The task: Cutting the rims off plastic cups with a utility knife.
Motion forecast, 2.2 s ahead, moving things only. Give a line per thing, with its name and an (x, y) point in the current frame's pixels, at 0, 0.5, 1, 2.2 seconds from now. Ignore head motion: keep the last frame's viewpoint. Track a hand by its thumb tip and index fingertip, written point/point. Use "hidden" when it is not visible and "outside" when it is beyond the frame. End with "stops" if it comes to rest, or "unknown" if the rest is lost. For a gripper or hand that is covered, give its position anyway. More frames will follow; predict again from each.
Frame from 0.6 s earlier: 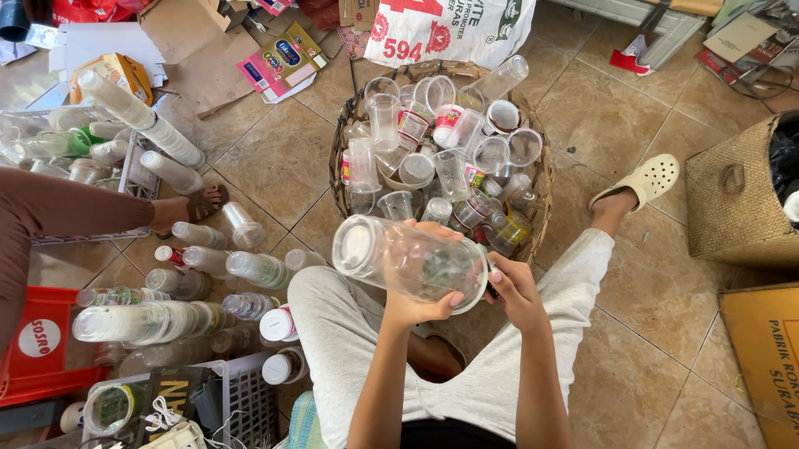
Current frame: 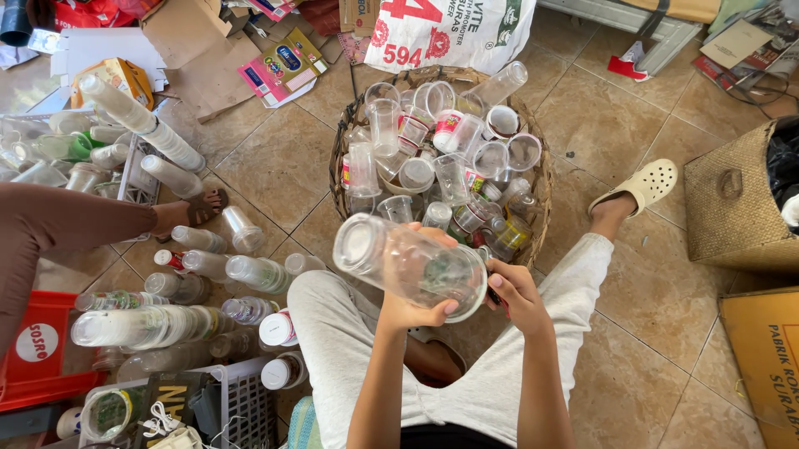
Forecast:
clear plastic cup: (409, 268) (356, 255) (331, 251) (322, 249)
red utility knife: (492, 289) (496, 280) (467, 276) (462, 278)
left hand: (458, 306)/(412, 223) (414, 282)/(353, 213) (380, 281)/(331, 211) (360, 279)/(324, 209)
right hand: (494, 275)/(481, 294) (485, 248)/(472, 263) (455, 265)/(455, 276) (461, 282)/(461, 281)

